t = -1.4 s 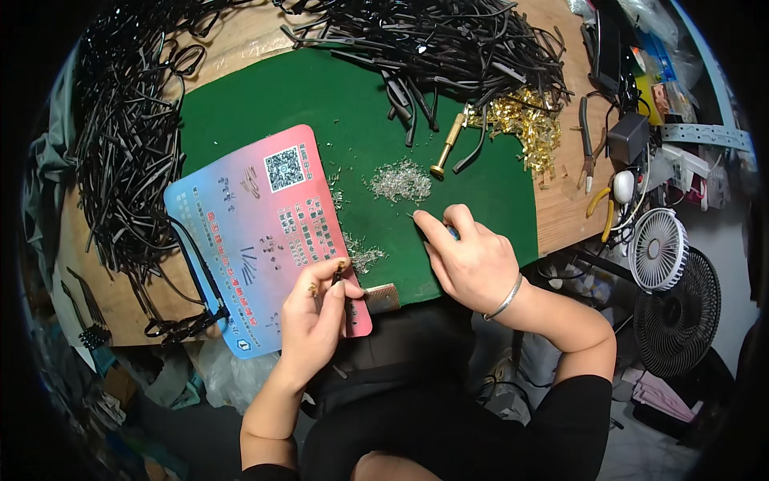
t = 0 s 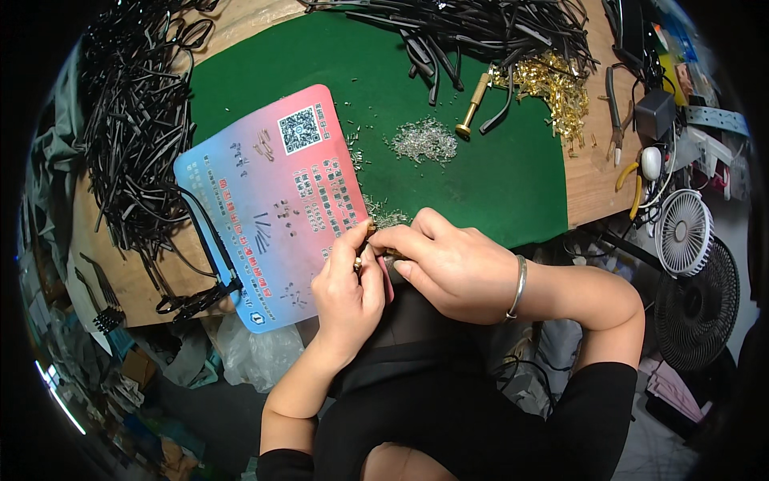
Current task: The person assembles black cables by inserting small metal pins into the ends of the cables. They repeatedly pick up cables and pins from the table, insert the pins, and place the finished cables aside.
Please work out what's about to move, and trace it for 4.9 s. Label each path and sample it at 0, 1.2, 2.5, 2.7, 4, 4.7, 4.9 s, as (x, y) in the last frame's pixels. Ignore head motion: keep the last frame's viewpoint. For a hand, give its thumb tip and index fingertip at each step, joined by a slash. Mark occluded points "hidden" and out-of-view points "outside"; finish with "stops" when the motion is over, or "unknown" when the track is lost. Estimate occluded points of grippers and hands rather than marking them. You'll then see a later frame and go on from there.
small brass screwdriver with blue cap: (396, 255) (408, 246) outside outside (414, 231) (442, 217) (436, 219)
black eyeglass front frame: hidden hidden outside outside (374, 290) (362, 301) (362, 299)
black eyeglass temple arm: (363, 250) (356, 239) (313, 264) (298, 245) (270, 240) (308, 271) (309, 278)
black eyeglass temple arm: hidden hidden (356, 285) (347, 282) (338, 271) (346, 274) (345, 276)
left hand: (365, 254)/(363, 221) (354, 247)/(347, 208) (335, 225)/(332, 214) (335, 223)/(331, 216) (318, 219)/(319, 215) (343, 236)/(344, 224) (343, 237)/(343, 221)
right hand: (402, 268)/(390, 246) (400, 262)/(388, 227) outside outside (412, 254)/(397, 217) (433, 238)/(408, 206) (429, 235)/(402, 205)

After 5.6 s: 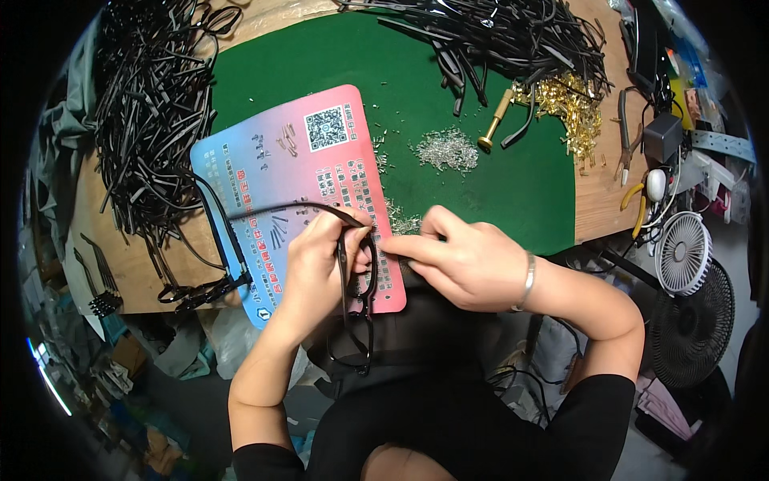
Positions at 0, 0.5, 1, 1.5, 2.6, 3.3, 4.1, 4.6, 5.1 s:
small brass screwdriver with blue cap: hidden hidden (415, 228) (413, 230) hidden (423, 224) (458, 217) (450, 221) (452, 221)
black eyeglass front frame: (361, 304) (362, 308) (366, 299) (368, 299) (372, 311) (376, 310) (350, 226) (354, 222) (344, 221)
black eyeglass temple arm: (300, 206) (301, 206) (309, 223) (311, 227) (319, 173) (323, 182) (285, 150) (329, 144) (262, 165)
black eyeglass temple arm: (344, 289) (345, 289) (355, 287) (353, 281) (353, 288) (362, 294) (289, 253) (358, 384) (345, 359)
left hand: (362, 229)/(363, 225) (361, 228)/(363, 223) (358, 226)/(363, 222) (359, 228)/(363, 222) (372, 218)/(374, 217) (375, 218)/(377, 213) (298, 227)/(304, 205) (385, 313)/(388, 302) (381, 291)/(378, 286)
right hand: (418, 267)/(391, 245) (408, 261)/(383, 238) (414, 246)/(383, 217) (414, 243)/(386, 217) (419, 261)/(398, 229) (422, 248)/(406, 227) (443, 240)/(424, 211) (441, 235)/(420, 210) (446, 238)/(414, 207)

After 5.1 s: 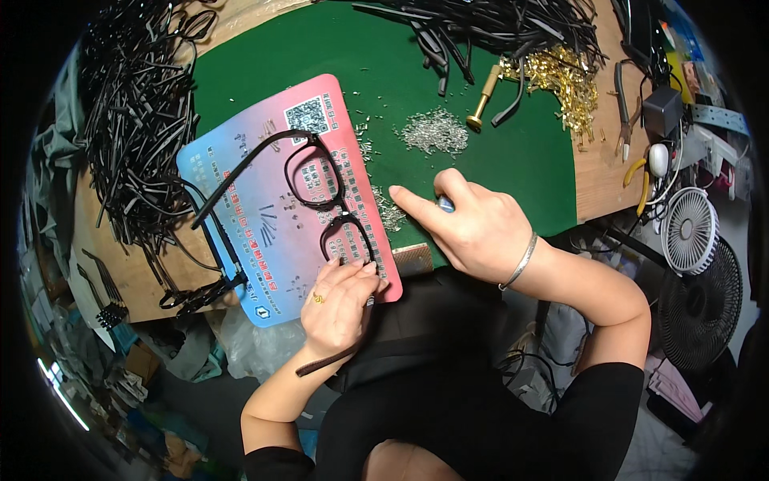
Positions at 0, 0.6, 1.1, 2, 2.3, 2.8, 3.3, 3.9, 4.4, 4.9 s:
small brass screwdriver with blue cap: (446, 204) (417, 255) (414, 259) (428, 227) (434, 222) (431, 224) (440, 222) (456, 233) (474, 246) (463, 241)
black eyeglass front frame: (335, 212) (336, 207) (341, 207) (317, 226) (190, 310) (187, 306) (208, 292) stops
black eyeglass temple arm: (246, 162) (236, 161) (244, 152) (234, 149) (192, 229) (214, 207) (213, 219) stops
black eyeglass temple arm: (344, 352) (330, 355) (330, 356) (353, 282) (245, 334) (210, 228) hidden hidden hidden hidden
black eyeglass temple arm: hidden hidden hidden hidden hidden hidden hidden (311, 307) (428, 276) (415, 273)
small gold hinge piece: hidden hidden hidden hidden hidden hidden hidden hidden (437, 255) (417, 255)
left hand: (378, 281)/(373, 277) (369, 278)/(362, 278) (369, 275)/(364, 277) (398, 285)/(375, 274) (303, 354)/(259, 326) (240, 267)/(225, 250) (139, 178)/(130, 175) (306, 255)/(309, 222) (428, 283)/(438, 253) (417, 279)/(425, 250)
right hand: (441, 223)/(405, 193) (421, 277)/(387, 268) (424, 281)/(393, 267) (437, 250)/(419, 213) (438, 240)/(418, 208) (437, 240)/(420, 211) (443, 243)/(433, 213) (523, 98)/(525, 87) (444, 254)/(442, 234) (422, 248)/(419, 234)

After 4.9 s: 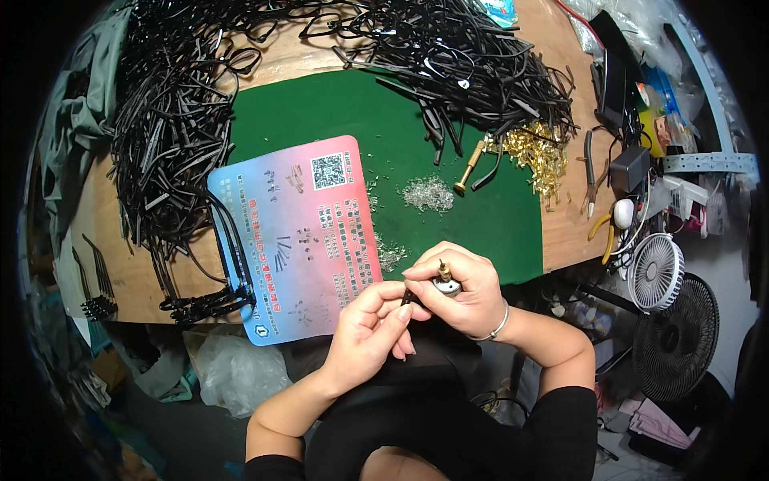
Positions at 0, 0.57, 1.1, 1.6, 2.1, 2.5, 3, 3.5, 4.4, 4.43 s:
small brass screwdriver with blue cap: (445, 278) (426, 269) (458, 244) (457, 241) (396, 284) (418, 282) (394, 283) (393, 281) (428, 254) (430, 253)
black eyeglass temple arm: (404, 304) (400, 310) (377, 288) (367, 290) (368, 284) (368, 282) (369, 279) (369, 277) hidden hidden
small gold hinge piece: (407, 289) (394, 275) (383, 265) (368, 269) (377, 267) (377, 265) (377, 263) (378, 260) hidden hidden
black eyeglass temple arm: hidden hidden (405, 87) (405, 87) (405, 87) (405, 87) (405, 87) (405, 87) (390, 73) (389, 73)
left hand: (405, 308)/(413, 286) (398, 312)/(410, 292) (372, 283)/(376, 263) (366, 287)/(370, 266) (369, 282)/(371, 264) (371, 282)/(372, 263) (371, 280)/(372, 260) (371, 277)/(374, 257) (432, 83)/(425, 96) (429, 80)/(422, 92)
right hand: (412, 282)/(410, 271) (404, 294)/(406, 269) (447, 259)/(435, 227) (446, 258)/(431, 224) (404, 298)/(384, 277) (407, 298)/(388, 276) (398, 287)/(385, 280) (397, 291)/(384, 271) (424, 267)/(420, 243) (424, 268)/(421, 244)

